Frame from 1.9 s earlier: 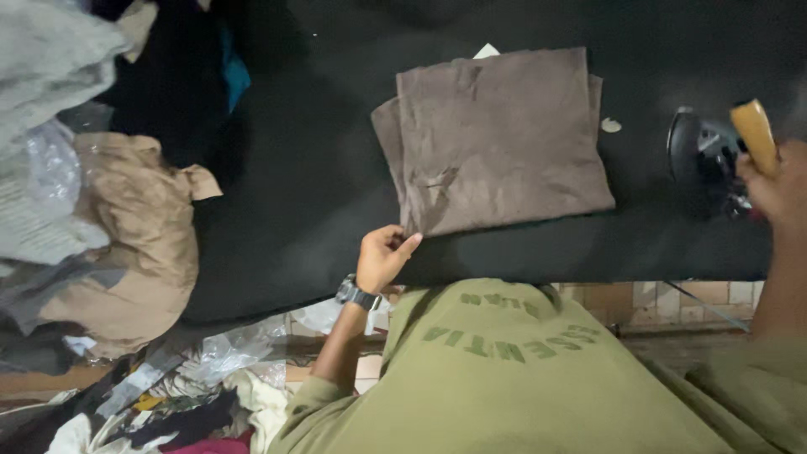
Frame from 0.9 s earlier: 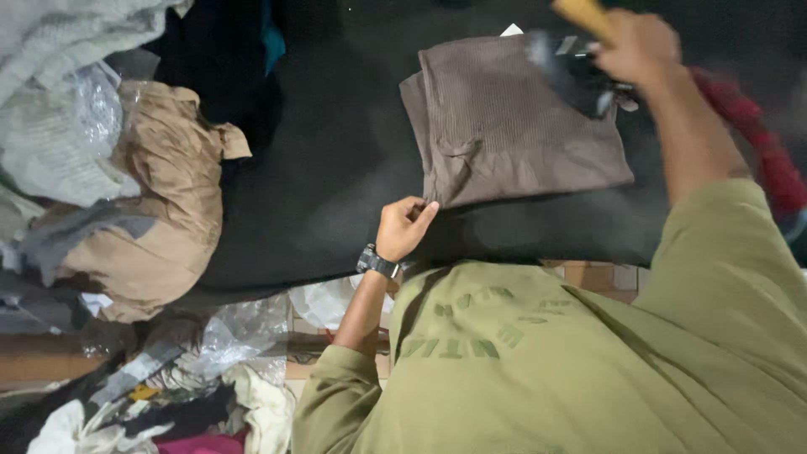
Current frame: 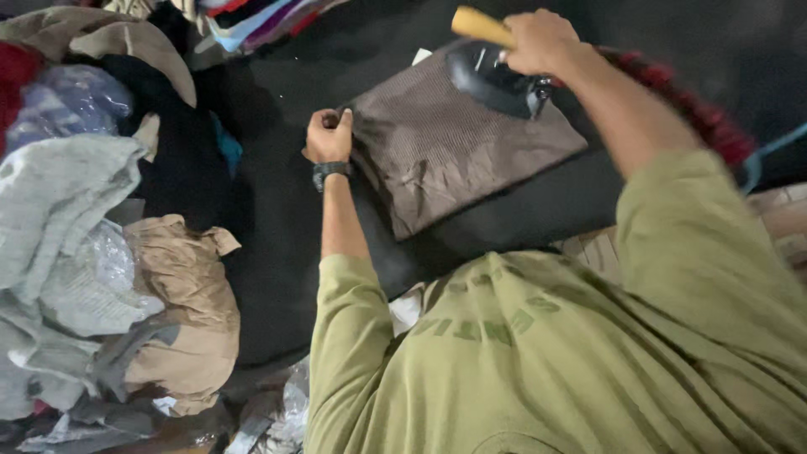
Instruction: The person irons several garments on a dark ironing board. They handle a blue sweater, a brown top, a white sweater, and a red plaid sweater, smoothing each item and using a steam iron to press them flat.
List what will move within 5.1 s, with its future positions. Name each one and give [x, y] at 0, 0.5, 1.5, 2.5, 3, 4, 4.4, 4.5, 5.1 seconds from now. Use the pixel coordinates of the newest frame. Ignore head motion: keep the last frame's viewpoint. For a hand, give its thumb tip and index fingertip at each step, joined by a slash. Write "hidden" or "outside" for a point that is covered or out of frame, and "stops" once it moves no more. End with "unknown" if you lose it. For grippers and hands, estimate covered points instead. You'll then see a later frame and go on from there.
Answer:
steam iron with wooden handle: [496, 71] [527, 155] [448, 152] outside outside outside outside outside [679, 5]
brown V-neck top: [460, 145] [449, 133] [451, 138] [454, 119] [439, 54] [503, 133] [501, 133] stops
left hand: [348, 109]/[331, 110] [407, 233]/[395, 235] [411, 202]/[388, 175] [371, 180]/[363, 185] [399, 178]/[399, 151] [478, 98]/[480, 88] [492, 69]/[502, 55] [487, 64]/[495, 52] [514, 117]/[514, 93]
right hand: [502, 65]/[506, 38] [562, 145]/[540, 126] [471, 144]/[455, 130] [400, 184]/[384, 160] unknown

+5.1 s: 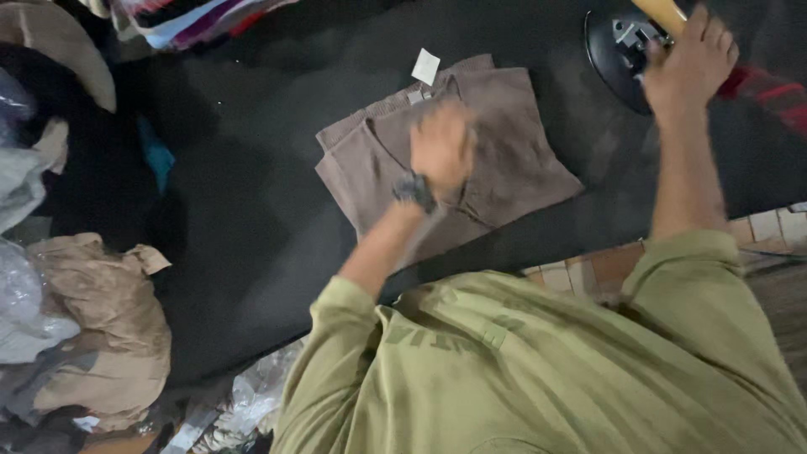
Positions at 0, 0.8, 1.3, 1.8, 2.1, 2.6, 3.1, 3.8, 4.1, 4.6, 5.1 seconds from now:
steam iron with wooden handle: [630, 53] [490, 66] [526, 191] [466, 214] [469, 150] [363, 159] [402, 264] [629, 101] [659, 81] stops
brown V-neck top: [451, 161] [451, 161] [433, 165] [437, 168] [433, 178] [450, 180] [446, 163] [446, 163] [440, 160] [449, 153] hidden
left hand: [467, 146]/[468, 122] [519, 253]/[517, 209] [356, 266]/[346, 268] [359, 264]/[350, 268] [371, 268]/[362, 267] [380, 274]/[373, 268] [346, 271]/[344, 269] [378, 233]/[351, 214] [372, 222]/[345, 218] [321, 169]/[327, 176] outside
right hand: [644, 46]/[681, 9] [481, 51]/[492, 19] [563, 201]/[538, 183] [501, 208]/[488, 191] [484, 149]/[489, 127] [378, 148]/[369, 128] [426, 254]/[410, 243] [647, 93]/[675, 69] [542, 142]/[567, 130] [584, 87]/[587, 70] outside

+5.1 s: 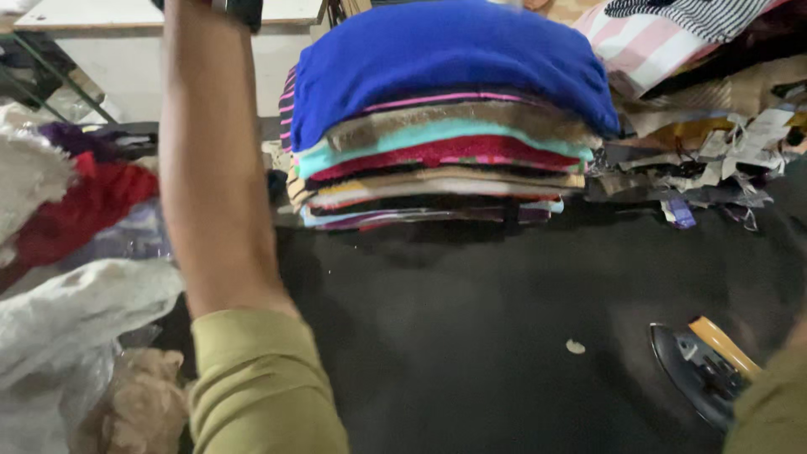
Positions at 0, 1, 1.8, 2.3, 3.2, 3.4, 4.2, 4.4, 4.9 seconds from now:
white knit sweater: [63, 334] [24, 395] [367, 426] [354, 431] [454, 422] [469, 436] outside [482, 405] [473, 387]
left hand: outside [139, 301]/[134, 294] outside outside outside/[369, 432] outside/[334, 434] outside [338, 333]/[312, 319] [310, 405]/[275, 398]
right hand: [679, 22]/[671, 22] [488, 440]/[487, 433] [518, 394]/[506, 376] outside/[418, 446] [531, 434]/[547, 406] [620, 413]/[622, 396] unknown

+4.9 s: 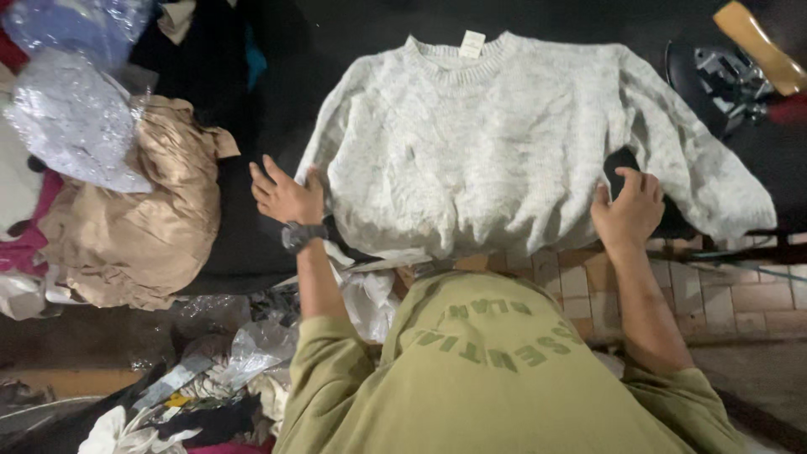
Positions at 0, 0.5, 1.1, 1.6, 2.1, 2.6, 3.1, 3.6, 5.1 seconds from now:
white knit sweater: [473, 145] [514, 187] [490, 257] [525, 256] [467, 144] [483, 157] [482, 171] [477, 152] [479, 148]
left hand: [318, 168]/[285, 163] [401, 153]/[383, 121] [395, 236]/[395, 222] [317, 298]/[303, 280] [320, 75]/[293, 42] [348, 191]/[329, 195] [387, 170]/[371, 166] [352, 142]/[383, 135] [374, 154]/[357, 155]
right hand: [598, 183]/[613, 173] [415, 295]/[396, 284] [642, 313]/[602, 256] unknown

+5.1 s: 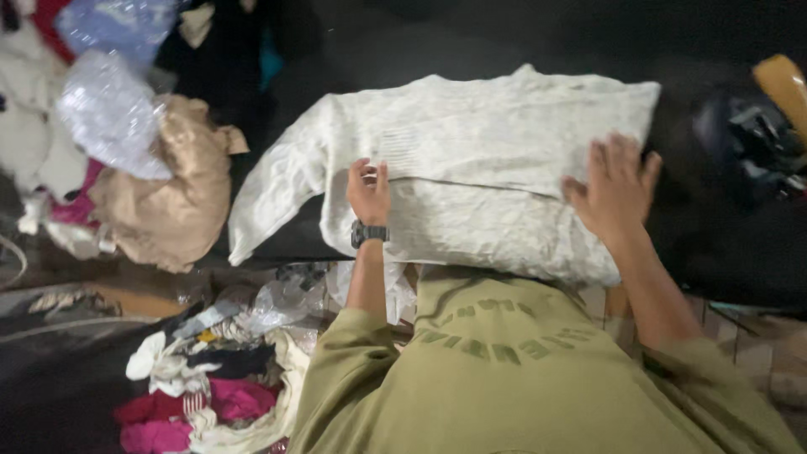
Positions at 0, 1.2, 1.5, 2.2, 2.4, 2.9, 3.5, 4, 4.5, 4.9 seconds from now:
white knit sweater: [485, 170] [506, 174] [500, 181] [512, 184] [482, 174] [476, 191] [488, 191] [489, 180] [490, 145] [483, 148]
left hand: [377, 165]/[362, 163] [378, 114]/[377, 105] [355, 97]/[358, 91] [358, 193]/[360, 167] [349, 196]/[337, 179] [321, 209]/[314, 219] [349, 261]/[349, 254] [337, 202]/[333, 192] [343, 86]/[329, 83] [338, 187]/[327, 191]
right hand: [572, 177]/[604, 142] [581, 152]/[589, 141] [564, 157]/[584, 167] [576, 147]/[589, 163] [589, 192]/[605, 197] [653, 264]/[670, 270] [613, 294]/[636, 284] [663, 236]/[666, 224] [681, 73]/[721, 54] [649, 186]/[649, 190]

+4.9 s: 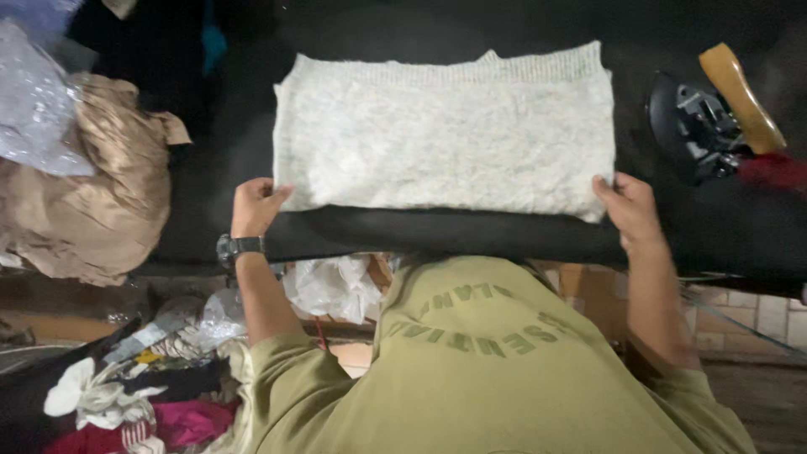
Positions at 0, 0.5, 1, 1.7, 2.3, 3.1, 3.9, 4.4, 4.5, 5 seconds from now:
steam iron with wooden handle: [706, 120] [706, 120] [702, 113] [569, 91] [543, 184] [333, 93] [308, 212] [427, 127] [449, 111] [468, 162]
white knit sweater: [444, 136] [435, 143] [425, 147] [439, 143] [433, 144] [433, 144] [433, 144] [426, 155] [422, 161] [430, 155]
left hand: [294, 179]/[281, 184] [270, 176]/[261, 181] [269, 183]/[258, 188] [289, 167]/[281, 183] [306, 152]/[295, 166] [296, 176]/[289, 177] [261, 196]/[266, 201] [308, 206]/[296, 210] [308, 207]/[295, 205] [293, 216]/[284, 205]
right hand: [597, 171]/[597, 174] [620, 172]/[645, 158] [714, 114]/[733, 107] [575, 79]/[589, 48] [571, 188]/[584, 170] [339, 84]/[346, 63] [333, 203]/[280, 189] unknown

